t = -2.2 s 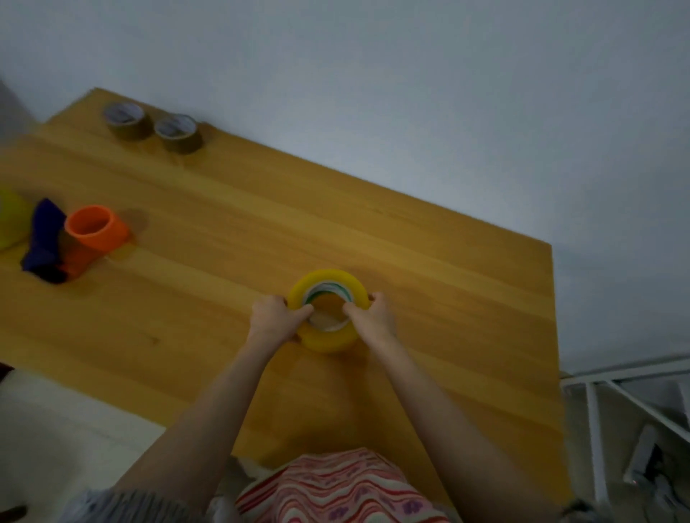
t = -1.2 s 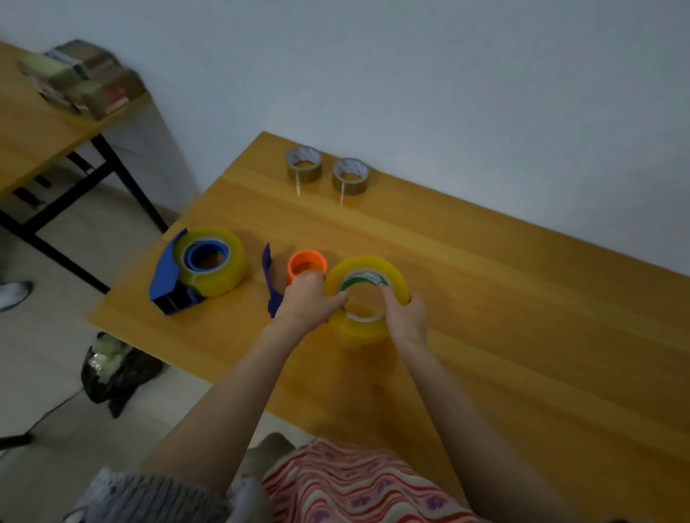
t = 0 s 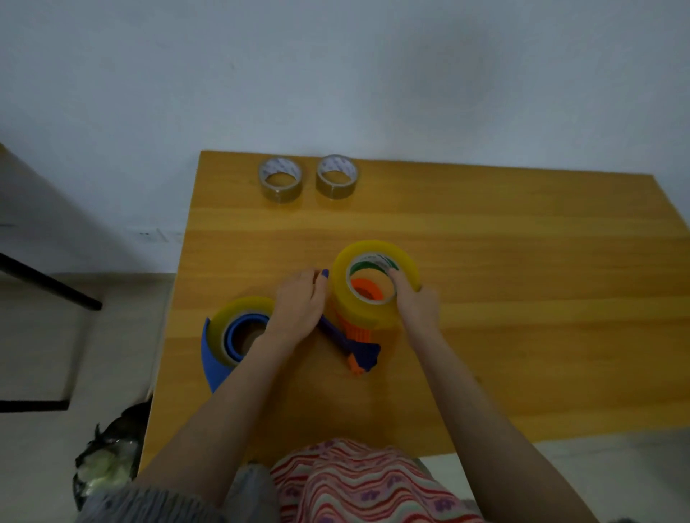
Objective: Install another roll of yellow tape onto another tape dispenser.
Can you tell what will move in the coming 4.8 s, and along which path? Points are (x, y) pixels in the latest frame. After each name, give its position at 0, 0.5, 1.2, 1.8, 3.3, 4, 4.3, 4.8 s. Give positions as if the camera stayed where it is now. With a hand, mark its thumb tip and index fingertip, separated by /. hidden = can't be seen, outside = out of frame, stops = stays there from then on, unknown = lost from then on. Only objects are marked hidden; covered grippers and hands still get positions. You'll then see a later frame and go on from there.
yellow tape roll: (374, 283) (365, 291) (358, 253) (358, 245) (357, 236) (376, 222) (379, 263) (366, 289)
left hand: (322, 270)/(329, 288) (347, 274)/(330, 277) (337, 246)/(331, 281) (333, 247)/(340, 273) (334, 228)/(334, 255) (357, 224)/(338, 203) (360, 249)/(347, 242) (345, 272)/(321, 264)
right hand: (395, 268)/(401, 286) (379, 275)/(392, 304) (373, 261)/(399, 237) (396, 240)/(396, 236) (396, 256)/(404, 222) (394, 258)/(396, 250) (399, 284)/(395, 287) (390, 295)/(392, 302)

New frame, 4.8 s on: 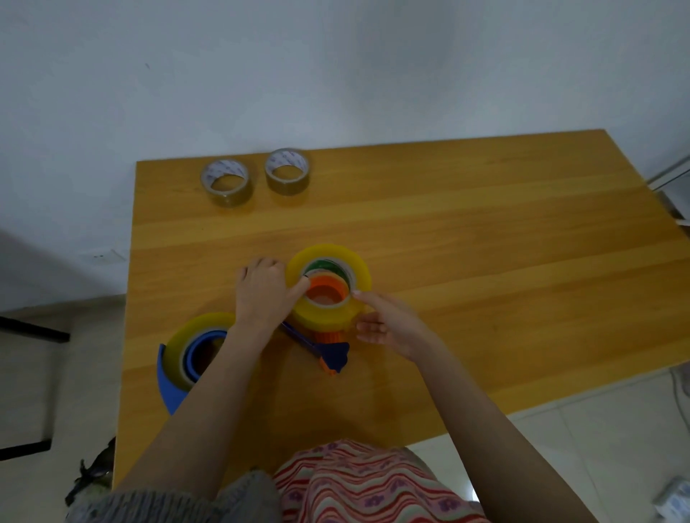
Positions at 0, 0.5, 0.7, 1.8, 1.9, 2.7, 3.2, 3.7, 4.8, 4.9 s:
yellow tape roll: (328, 287) (325, 295) (325, 297) (325, 299) (325, 300) (320, 292) (316, 299) (319, 301) (330, 302) (332, 303)
orange and dark blue tape dispenser: (323, 324) (323, 324) (323, 324) (324, 324) (325, 325) (334, 326) (341, 323) stops
left hand: (302, 274)/(279, 268) (301, 287)/(278, 279) (302, 287)/(282, 279) (308, 296)/(283, 268) (308, 296)/(283, 268) (308, 298)/(279, 276) (300, 301)/(277, 289) (302, 304)/(282, 293) (306, 305)/(296, 262) (307, 306)/(297, 262)
right hand: (351, 291)/(357, 296) (346, 302)/(355, 303) (347, 304)/(350, 307) (345, 320)/(360, 298) (348, 330)/(358, 312) (335, 307)/(359, 280) (351, 319)/(348, 277) (365, 302)/(385, 327) (373, 303)/(364, 314) (375, 303)/(366, 312)

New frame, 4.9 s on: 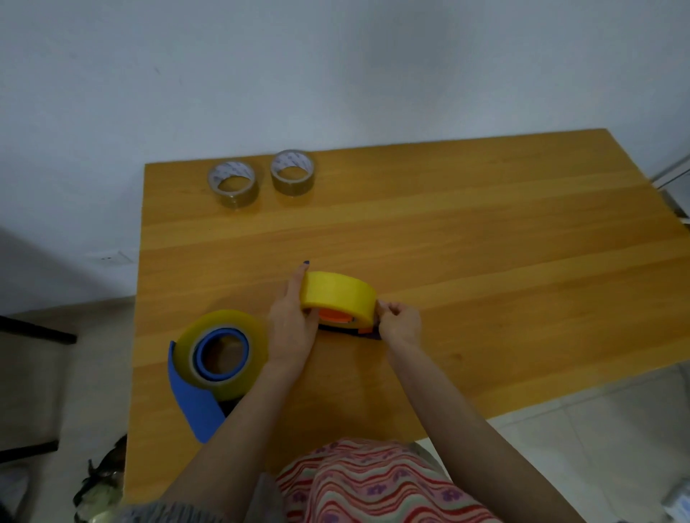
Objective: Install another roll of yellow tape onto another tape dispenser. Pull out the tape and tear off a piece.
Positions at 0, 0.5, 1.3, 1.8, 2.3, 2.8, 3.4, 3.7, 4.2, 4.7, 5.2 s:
yellow tape roll: (339, 300) (343, 297) (337, 296) (335, 295) (340, 296) (342, 294) (343, 293) (344, 294) (355, 295) (373, 297) (378, 296)
orange and dark blue tape dispenser: (348, 322) (355, 317) (352, 316) (352, 316) (356, 315) (358, 313) (358, 313) (358, 313) (368, 314) (383, 315) (391, 313)
left hand: (314, 302)/(304, 259) (318, 305)/(310, 259) (320, 302)/(299, 270) (320, 301)/(297, 270) (324, 301)/(298, 280) (325, 299)/(303, 284) (330, 304)/(310, 257) (319, 307)/(326, 258) (357, 300)/(359, 239) (392, 297)/(398, 269) (397, 293)/(402, 274)
right hand: (382, 300)/(373, 309) (410, 256)/(404, 267) (393, 293)/(391, 298) (380, 305)/(380, 311) (399, 294)/(399, 299) (417, 262)/(415, 273) (417, 283)/(424, 290) (412, 296)/(419, 304) (411, 302)/(420, 310) (420, 312)/(428, 316) (442, 294)/(444, 300)

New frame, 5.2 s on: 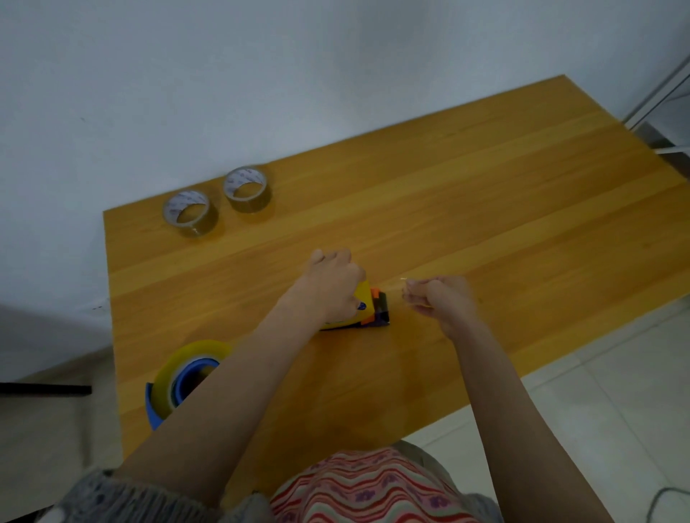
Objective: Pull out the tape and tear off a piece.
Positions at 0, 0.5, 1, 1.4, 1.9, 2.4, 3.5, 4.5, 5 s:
yellow tape roll: (340, 299) (337, 301) (337, 299) (343, 296) (348, 293) (337, 296) (345, 295) (369, 300) (327, 307)
orange and dark blue tape dispenser: (356, 313) (359, 309) (357, 310) (358, 306) (362, 304) (378, 305) (371, 296) (391, 298) (357, 302)
left hand: (356, 292)/(361, 272) (362, 294)/(358, 271) (360, 304)/(348, 253) (342, 303)/(333, 266) (351, 297)/(348, 262) (378, 275)/(376, 268) (366, 293)/(368, 254) (391, 309)/(379, 270) (347, 317)/(327, 292)
right hand: (406, 283)/(409, 289) (405, 261)/(409, 271) (441, 249)/(442, 252) (443, 264)/(444, 269) (449, 265)/(453, 269) (443, 270)/(445, 274) (425, 237)/(430, 251) (445, 132)/(457, 134) (452, 197)/(480, 204)

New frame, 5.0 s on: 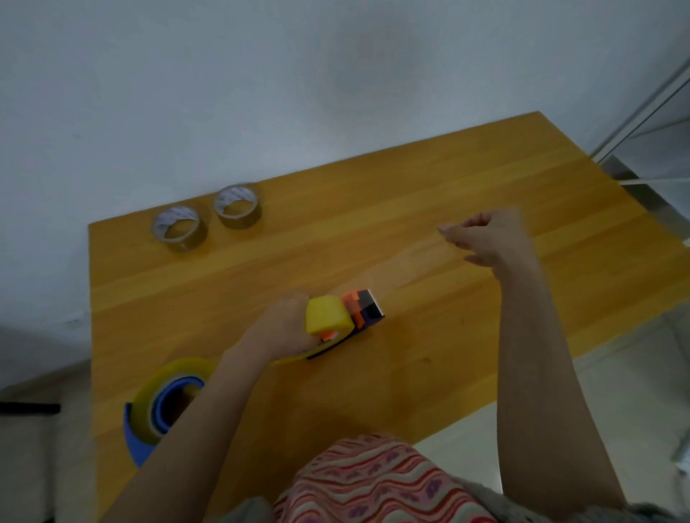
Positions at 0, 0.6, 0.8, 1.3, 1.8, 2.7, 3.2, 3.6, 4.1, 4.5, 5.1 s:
yellow tape roll: (315, 326) (302, 329) (297, 331) (289, 335) (286, 335) (286, 336) (278, 343) (276, 342) (281, 336) stops
orange and dark blue tape dispenser: (345, 321) (335, 322) (332, 323) (325, 323) (321, 321) (322, 323) (313, 324) (313, 326) (319, 323) (321, 325) (323, 328)
left hand: (335, 336)/(315, 311) (305, 345)/(297, 306) (300, 348)/(292, 306) (286, 352)/(275, 309) (285, 353)/(274, 311) (283, 353)/(275, 314) (278, 326)/(268, 322) (304, 288)/(292, 311) (330, 299)/(289, 319) (330, 300)/(290, 320) (322, 291)/(292, 324)
right hand: (437, 224)/(462, 231) (420, 256)/(436, 264) (412, 265)/(427, 271) (395, 273)/(408, 280) (395, 262)/(405, 266) (357, 304)/(370, 308) (356, 293)/(369, 298) (353, 291)/(361, 297) (373, 280)/(384, 287) (379, 279)/(388, 288) (360, 315)/(373, 318)

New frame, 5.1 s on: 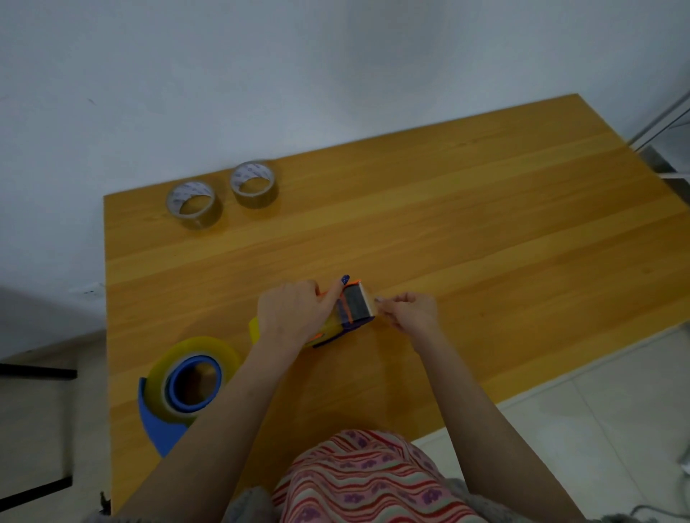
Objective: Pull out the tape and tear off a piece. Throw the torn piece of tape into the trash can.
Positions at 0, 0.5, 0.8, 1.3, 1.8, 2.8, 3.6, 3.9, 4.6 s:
yellow tape roll: (298, 326) (298, 325) (298, 324) (302, 323) (309, 325) (357, 314) (327, 275) (323, 272) (306, 278)
orange and dark blue tape dispenser: (340, 315) (340, 314) (340, 312) (337, 313) (348, 319) (371, 327) (349, 288) (345, 285) (343, 283)
small piece of clear tape: hidden hidden (399, 292) (441, 218) (450, 244) (481, 267) (464, 287) (452, 293) (386, 258)
left hand: (339, 277)/(307, 309) (339, 275)/(307, 306) (336, 273)/(305, 308) (314, 271)/(317, 298) (319, 287)/(327, 285) (362, 338)/(361, 276) (328, 258)/(316, 230) (321, 258)/(308, 230) (391, 282)/(380, 233)
right hand: (376, 303)/(390, 307) (379, 310)/(387, 316) (407, 284)/(415, 296) (440, 224)/(447, 227) (448, 245)/(454, 250) (480, 268)/(481, 274) (461, 288)/(467, 291) (449, 297)/(455, 297) (380, 259)/(392, 266)

